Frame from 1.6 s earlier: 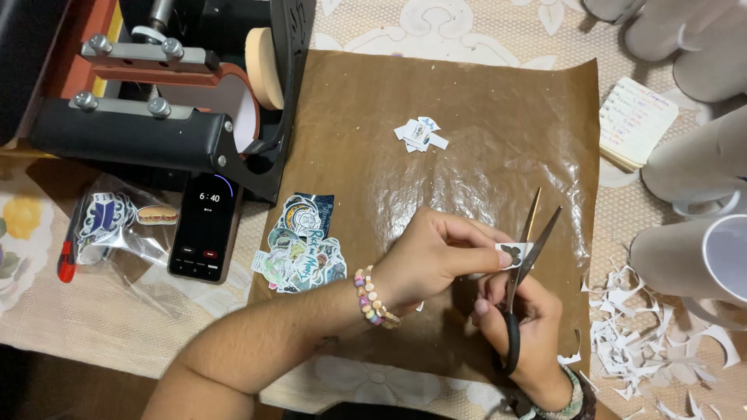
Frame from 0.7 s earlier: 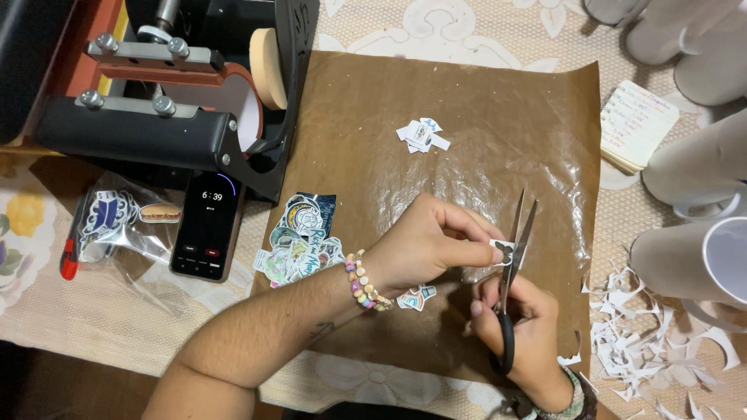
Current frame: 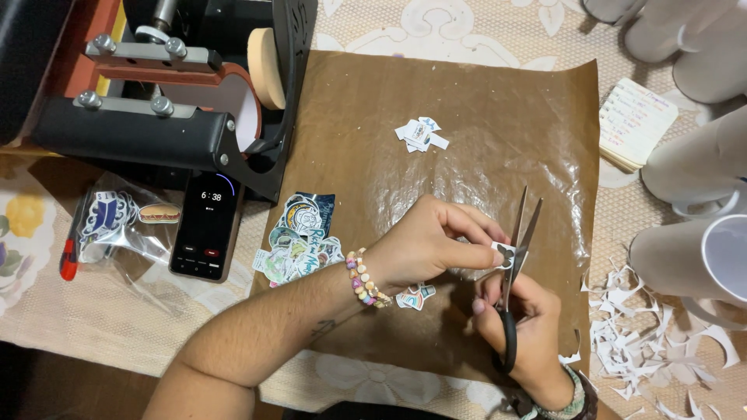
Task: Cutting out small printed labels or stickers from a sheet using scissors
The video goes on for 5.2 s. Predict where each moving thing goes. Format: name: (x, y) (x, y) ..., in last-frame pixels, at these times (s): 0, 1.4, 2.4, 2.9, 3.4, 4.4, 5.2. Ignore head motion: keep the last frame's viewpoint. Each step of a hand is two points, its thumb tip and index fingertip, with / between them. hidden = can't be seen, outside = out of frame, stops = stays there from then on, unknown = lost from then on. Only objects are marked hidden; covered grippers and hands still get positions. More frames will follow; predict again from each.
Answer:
black-handled scissors: (511, 275) (515, 270) (510, 275) (508, 276) (511, 271) (490, 342) (567, 259)
small sticker with dark butterfly shape: (504, 254) (512, 240) (506, 248) (503, 253) (506, 251) (587, 284) (508, 248)
left hand: (499, 259)/(498, 259) (510, 252)/(513, 238) (501, 253)/(504, 243) (498, 256)/(497, 254) (503, 255)/(502, 251) (585, 291)/(581, 288) (505, 251)/(516, 231)
right hand: (474, 296)/(492, 308) (479, 294)/(496, 308) (475, 298)/(491, 311) (473, 298)/(489, 308) (476, 296)/(490, 308) (457, 344)/(471, 352) (516, 255)/(537, 269)

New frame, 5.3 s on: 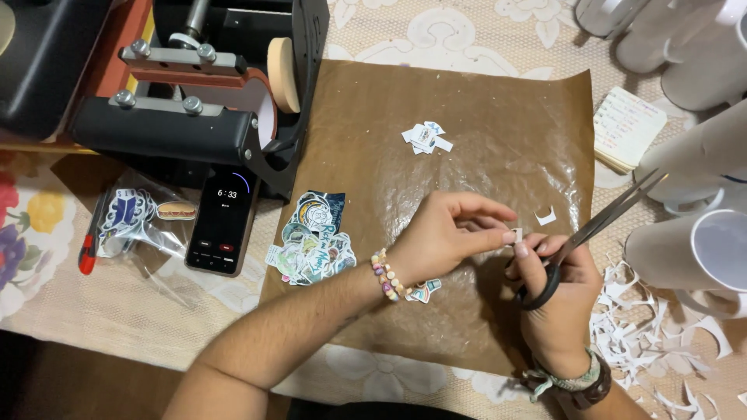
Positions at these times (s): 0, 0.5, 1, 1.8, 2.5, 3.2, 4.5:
black-handled scissors: (567, 249) (538, 263) (526, 262) (526, 260) (519, 262) stops
left hand: (512, 240)/(514, 221) (511, 224)/(512, 223) (515, 236)/(516, 237) (513, 237)/(510, 244) (509, 230)/(508, 228) (510, 234)/(511, 235) (509, 237)/(511, 237)
right hand: (519, 245)/(542, 261) (494, 281)/(506, 282) (485, 280)/(501, 292) (484, 278)/(503, 290) (481, 283)/(499, 295) stops

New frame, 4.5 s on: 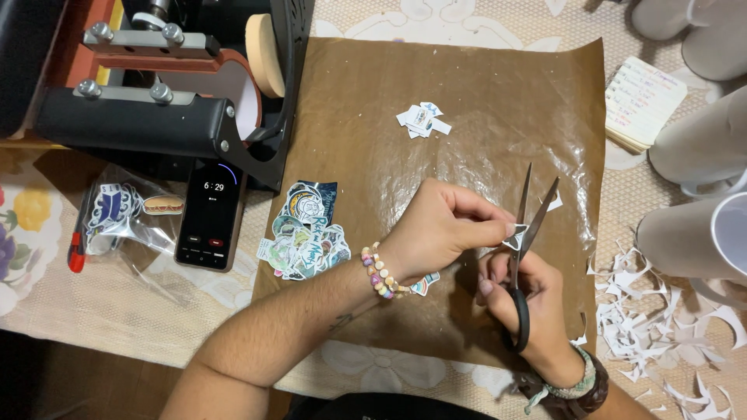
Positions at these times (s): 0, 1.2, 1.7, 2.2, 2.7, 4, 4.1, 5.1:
small sticker with dark butterfly shape: (516, 237) (517, 234) (518, 230) (514, 230) (508, 224) (509, 232) (508, 232) (499, 234)
left hand: (511, 228)/(513, 227) (509, 231)/(515, 235) (515, 227)/(518, 236) (512, 222)/(510, 236) (506, 215)/(502, 222) (505, 229)/(504, 239) (507, 229)/(504, 236) (497, 224)/(496, 227)

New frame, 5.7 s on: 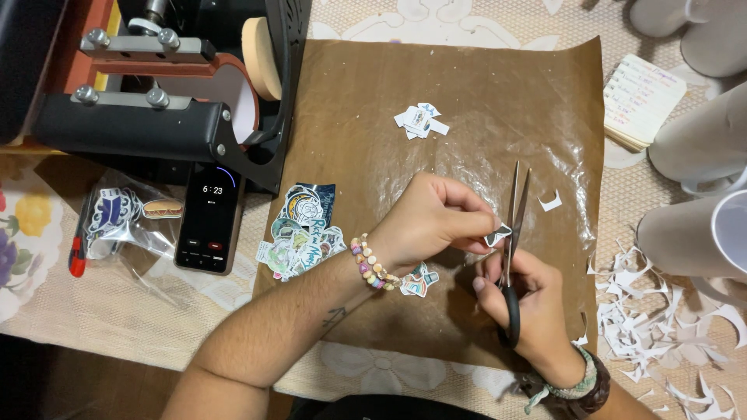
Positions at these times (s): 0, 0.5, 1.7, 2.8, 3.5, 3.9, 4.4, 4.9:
black-handled scissors: (509, 252) (510, 250) (678, 206) (589, 308) (512, 239) (532, 229) (562, 199) (587, 192)
small sticker with dark butterfly shape: (498, 234) (498, 234) (420, 236) (411, 241) (412, 243) (412, 243) hidden hidden
square white printed label: hidden hidden hidden hidden (415, 116) (442, 118) (488, 211) (493, 223)
left hand: (494, 226)/(495, 228) (497, 223)/(495, 227) (410, 242)/(403, 249) (409, 239)/(402, 235) (418, 133)/(413, 114) (436, 121)/(434, 118) (471, 212)/(472, 199) (491, 225)/(485, 233)
right hand: (475, 279)/(497, 290) (475, 278)/(494, 289) (639, 209)/(652, 202) (557, 329)/(576, 340) (475, 259)/(482, 242) (488, 256)/(501, 239) (490, 223)/(524, 213) (513, 220)/(546, 181)

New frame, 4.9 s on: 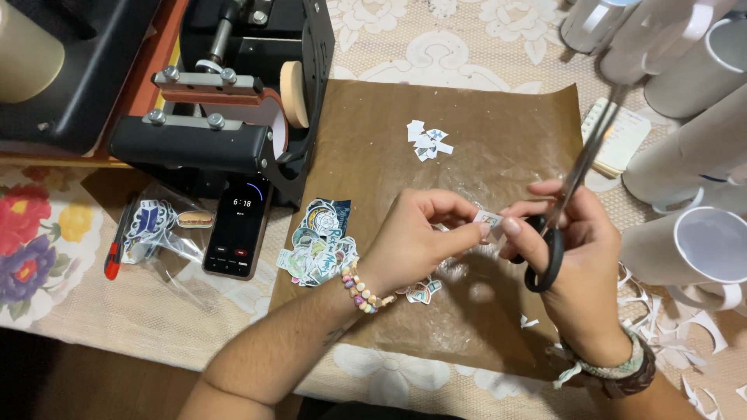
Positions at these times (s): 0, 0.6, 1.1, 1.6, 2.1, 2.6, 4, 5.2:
black-handled scissors: (564, 198) (505, 277) (502, 277) (502, 274) (506, 272) (507, 268) (511, 288) (475, 284)
square white printed label: (489, 225) (501, 223) (499, 228) (499, 232) (501, 233) (499, 233) (468, 266) (468, 266)
left hand: (487, 227)/(483, 233) (496, 229)/(497, 231) (494, 234)/(495, 236) (496, 238)/(495, 240) (500, 239)/(498, 260) (501, 241)/(482, 277) (517, 268)/(532, 256) (467, 295)/(462, 299)
right hand: (506, 221)/(531, 191) (462, 308)/(482, 308) (462, 302)/(478, 308) (462, 301)/(480, 311) (465, 296)/(479, 304) (468, 289)/(478, 301) (484, 316)/(472, 255) (482, 278)/(465, 252)

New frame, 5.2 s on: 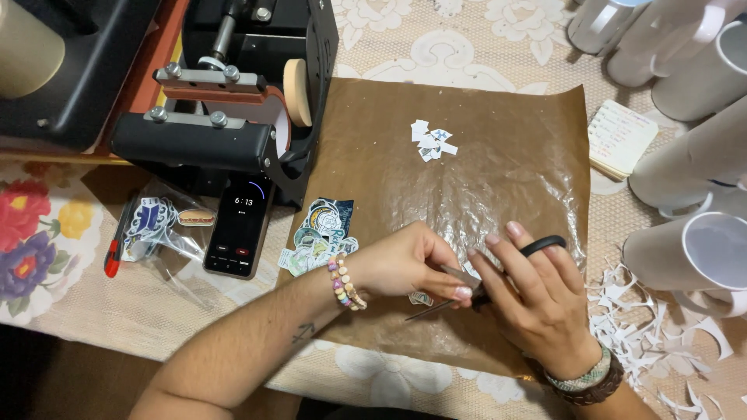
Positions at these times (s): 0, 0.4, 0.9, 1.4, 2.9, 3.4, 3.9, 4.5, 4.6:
black-handled scissors: (481, 287) (583, 238) (556, 234) (575, 226) (546, 268) (542, 266) (536, 266) (525, 268) (524, 268)
square white printed label: (472, 268) (472, 268) (494, 267) (524, 235) (549, 230) (545, 227) (541, 230) (524, 229) (522, 229)
left hand: (472, 297)/(467, 302) (467, 247)/(454, 252) (484, 268)/(484, 251) (515, 238)/(514, 227) (541, 238)/(536, 258) (542, 235)/(535, 257) (538, 234)/(530, 236) (525, 233)/(514, 236) (525, 233)/(514, 236)
right hand: (488, 281)/(471, 254) (553, 224)/(607, 210) (525, 239)/(552, 218) (527, 244)/(552, 232) (502, 278)/(520, 295) (499, 282)/(519, 297) (496, 286)/(513, 297) (488, 294)/(506, 306) (486, 294)/(505, 306)

